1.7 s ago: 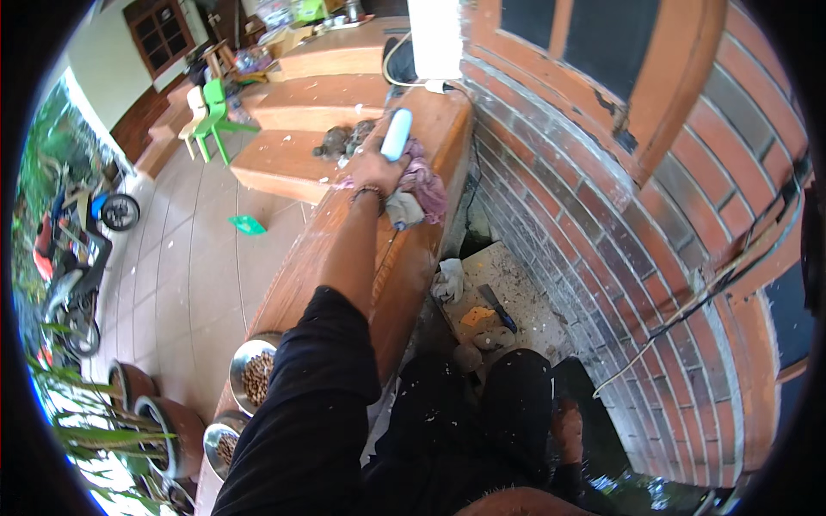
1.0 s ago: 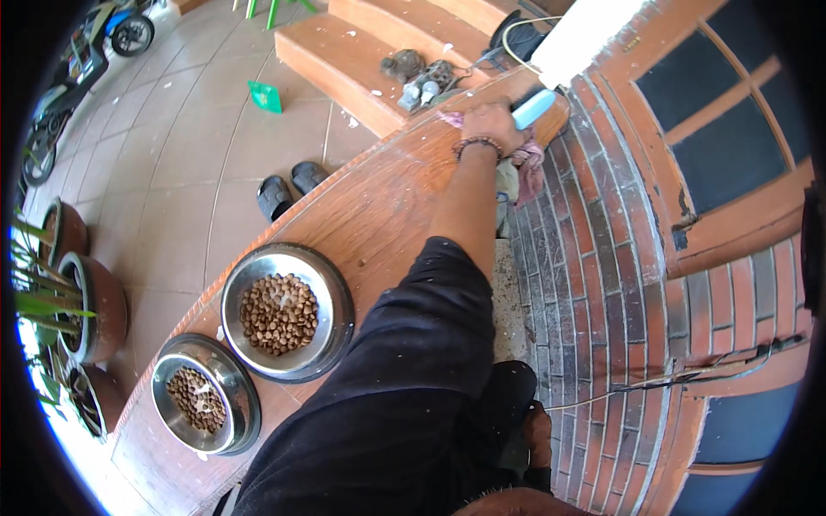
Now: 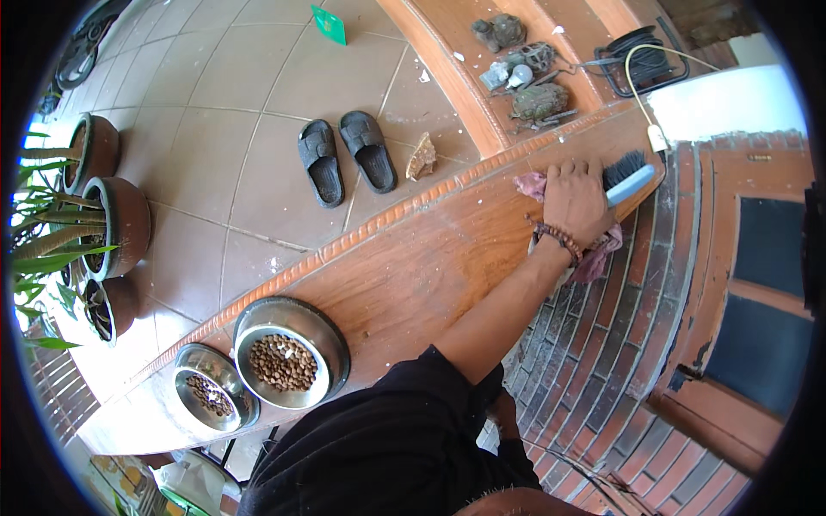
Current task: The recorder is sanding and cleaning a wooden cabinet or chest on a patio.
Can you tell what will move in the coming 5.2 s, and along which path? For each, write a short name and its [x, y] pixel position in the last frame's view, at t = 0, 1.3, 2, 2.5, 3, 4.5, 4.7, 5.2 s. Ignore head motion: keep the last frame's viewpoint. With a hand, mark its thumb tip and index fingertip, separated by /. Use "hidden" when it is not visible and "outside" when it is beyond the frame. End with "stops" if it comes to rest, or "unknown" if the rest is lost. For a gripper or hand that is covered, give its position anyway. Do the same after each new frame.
light blue scrub brush: [629, 182] [630, 176] [629, 203] [593, 182] [604, 172] hidden hidden hidden
pink rag: [595, 253] [601, 226] [585, 233] [573, 239] [578, 225] hidden hidden hidden
left hand: [609, 203]/[593, 174] [597, 180]/[587, 154] [598, 204]/[591, 181] [584, 215]/[558, 180] [593, 194]/[575, 155] unknown
right hand: [486, 399]/[492, 392] [455, 371]/[456, 367] [467, 388]/[469, 384] [471, 386]/[473, 387] [564, 384]/[564, 385] [476, 459]/[484, 455] [480, 459]/[485, 454] [455, 456]/[467, 452]

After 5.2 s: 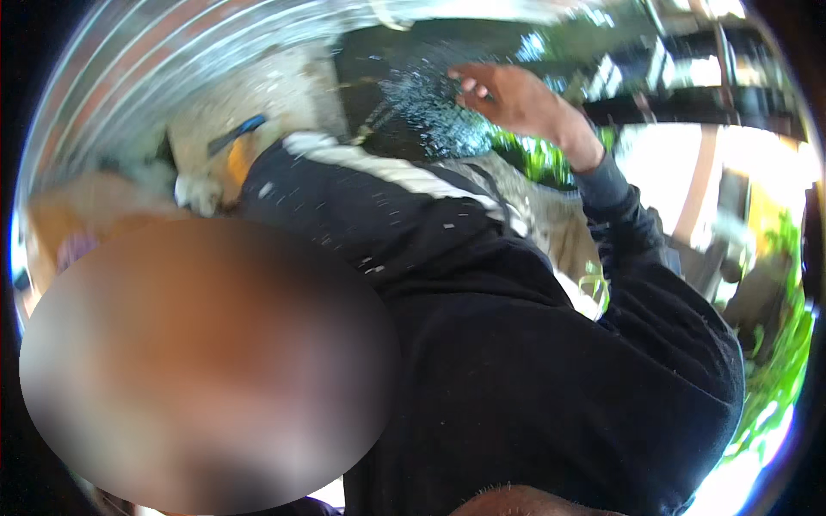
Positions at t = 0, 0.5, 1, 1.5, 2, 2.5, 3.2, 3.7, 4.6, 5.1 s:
light blue scrub brush: hidden hidden hidden hidden [58, 326] [55, 323] [74, 372] [64, 362] [104, 404] [84, 384]
pink rag: hidden hidden hidden hidden [83, 274] [78, 273] [71, 296] [66, 294] [76, 338] [74, 329]
grey cloth glove: [106, 312] [106, 312] [106, 312] [106, 312] [106, 312] [106, 312] [106, 312] [106, 312] [95, 316] [121, 357]
right hand: [464, 96]/[455, 69] [556, 163]/[562, 152] [455, 279]/[453, 278] [488, 233]/[485, 231] [419, 70]/[415, 67] [187, 191]/[187, 185] [197, 195]/[191, 185] [47, 245]/[40, 246] [92, 297]/[86, 303] [121, 345]/[116, 349]

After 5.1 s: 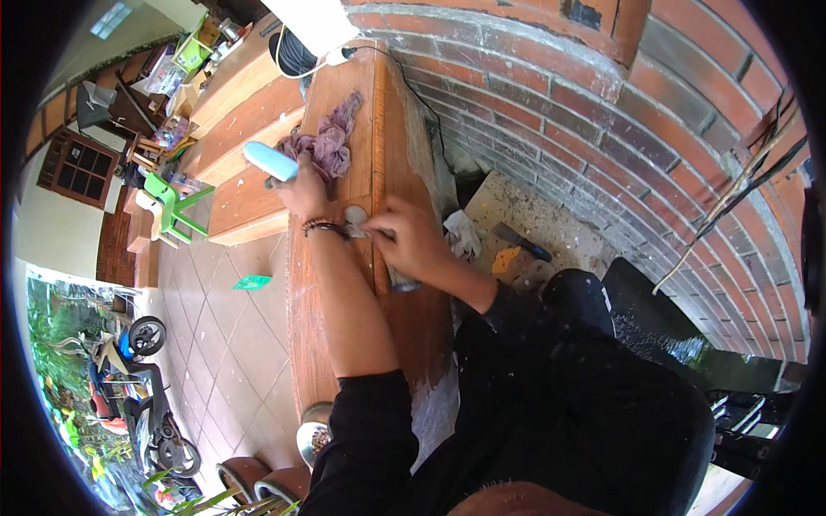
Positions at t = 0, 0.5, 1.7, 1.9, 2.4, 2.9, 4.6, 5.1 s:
light blue scrub brush: [271, 161] [322, 127] [307, 130] [310, 125] [317, 124] [314, 120] [320, 120] [321, 118]
pink rag: [325, 144] [351, 127] [343, 137] [346, 132] [352, 133] stops
grey cloth glove: [365, 230] hidden [364, 168] stops
metal scraper with blue-black handle: [521, 241] [521, 241] [430, 142] [402, 105] [396, 103] [402, 97] [397, 119] [398, 112]
left hand: [300, 157]/[295, 167] [338, 141]/[311, 142] [335, 144]/[305, 151] [338, 140]/[302, 146] [341, 137]/[313, 143] stops
right hand: [376, 226]/[369, 221] [362, 126]/[365, 122] [435, 153]/[436, 145] [409, 114]/[410, 107] [401, 108]/[408, 100] [405, 107]/[412, 102] [414, 131]/[408, 116] [409, 119]/[412, 126]

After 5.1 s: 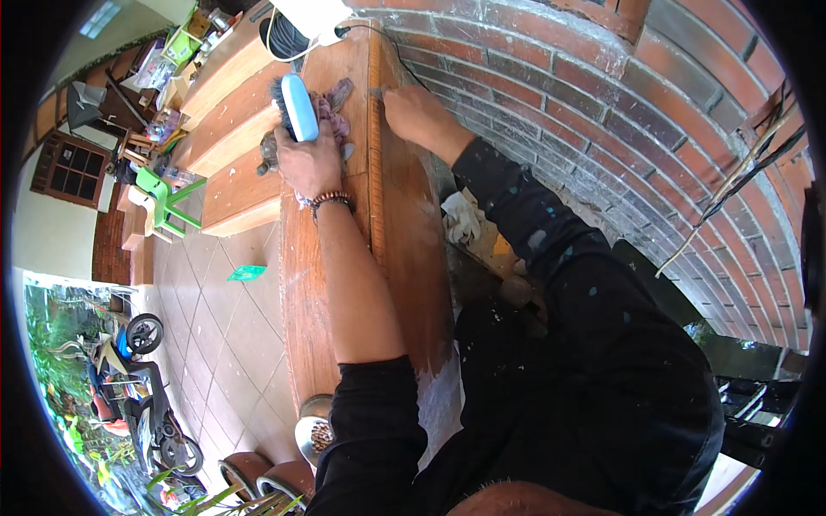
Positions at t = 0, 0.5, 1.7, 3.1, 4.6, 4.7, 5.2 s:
metal scraper with blue-black handle: [378, 94] [378, 105] [372, 99] [389, 83] [382, 80] [382, 80] [387, 75]
right hand: [390, 102]/[395, 110] [387, 110]/[390, 116] [385, 101]/[388, 107] [396, 101]/[392, 101] [389, 84]/[411, 80] stops

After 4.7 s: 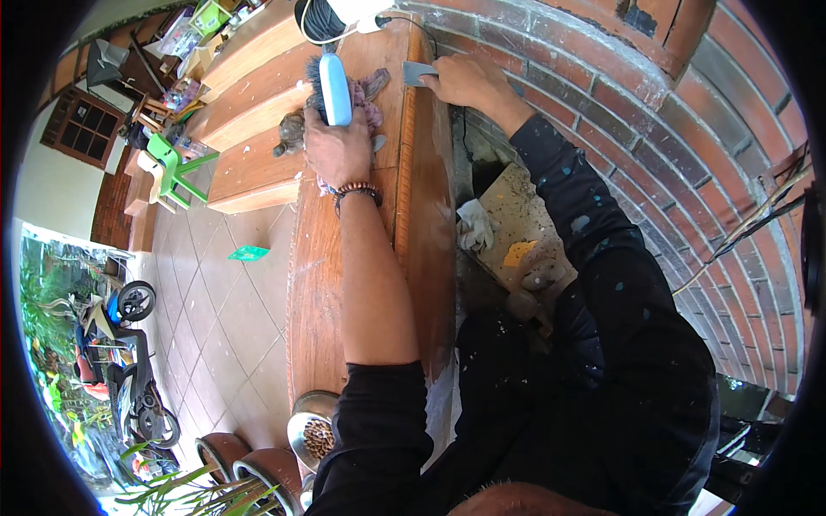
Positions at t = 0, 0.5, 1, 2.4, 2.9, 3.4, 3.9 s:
right hand: [426, 79]/[448, 79] [432, 76]/[450, 75] [444, 87]/[435, 76] [427, 80]/[426, 76] [421, 75]/[419, 77] [414, 78]/[419, 65] [405, 80]/[415, 63]

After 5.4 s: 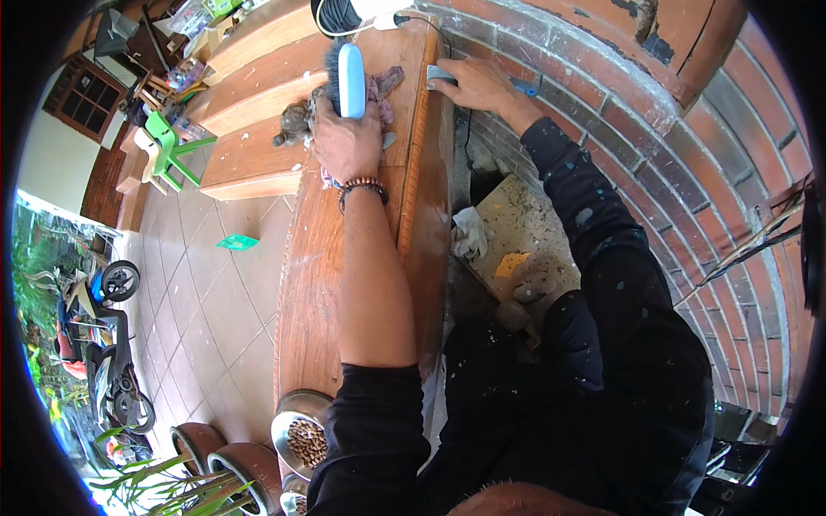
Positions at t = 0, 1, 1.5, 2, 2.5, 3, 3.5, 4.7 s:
metal scraper with blue-black handle: [443, 77] [439, 82] [436, 84] [437, 84] [437, 80] [442, 76] [457, 77] [425, 78]
right hand: [433, 82]/[435, 63] [429, 89]/[437, 74] [428, 91]/[435, 75] [424, 88]/[431, 70] [426, 92]/[434, 76] [429, 84]/[438, 70] [444, 81]/[455, 76] [420, 80]/[424, 78]

